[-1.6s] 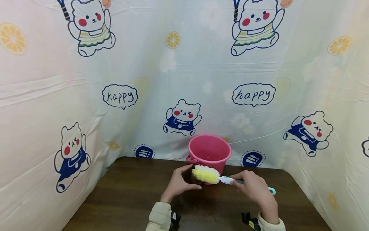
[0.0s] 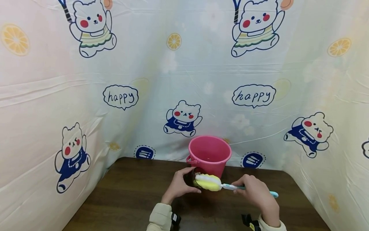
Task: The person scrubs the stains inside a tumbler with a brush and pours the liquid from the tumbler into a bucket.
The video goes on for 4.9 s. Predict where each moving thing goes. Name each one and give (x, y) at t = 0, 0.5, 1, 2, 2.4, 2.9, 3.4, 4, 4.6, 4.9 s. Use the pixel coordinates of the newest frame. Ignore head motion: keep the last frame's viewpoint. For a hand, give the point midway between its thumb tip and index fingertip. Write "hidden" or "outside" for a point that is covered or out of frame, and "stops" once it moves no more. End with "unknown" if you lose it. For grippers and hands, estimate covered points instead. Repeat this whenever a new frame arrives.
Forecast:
dark translucent glass tumbler: (192, 178) (193, 178) (194, 177) (197, 173) (197, 172) (197, 173) (197, 173) (196, 171) (197, 170) (196, 165)
yellow and white sponge brush with blue handle: (229, 187) (230, 184) (229, 179) (258, 166) (262, 173) (254, 187) (253, 190) (243, 180) stops
right hand: (228, 191) (228, 186) (228, 183) (255, 172) (259, 179) (251, 192) (250, 196) (245, 175) (214, 162) (214, 165)

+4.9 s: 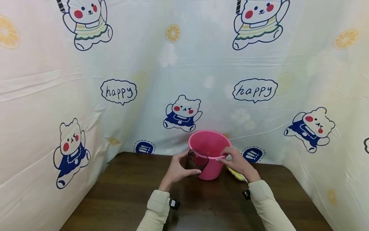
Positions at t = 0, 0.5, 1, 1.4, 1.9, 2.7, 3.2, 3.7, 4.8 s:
dark translucent glass tumbler: (195, 161) (195, 145) (193, 138) (195, 136) (195, 136) (198, 136) (200, 137) (200, 138) (175, 143)
left hand: (193, 161) (192, 145) (191, 138) (192, 136) (193, 137) (196, 137) (198, 136) (197, 136) (171, 143)

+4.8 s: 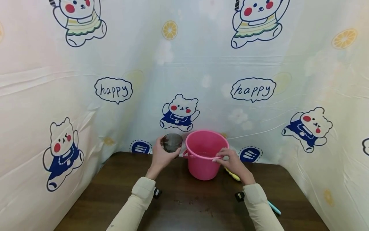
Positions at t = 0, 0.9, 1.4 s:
dark translucent glass tumbler: (172, 143) (172, 168) (172, 169)
left hand: (168, 143) (168, 168) (168, 170)

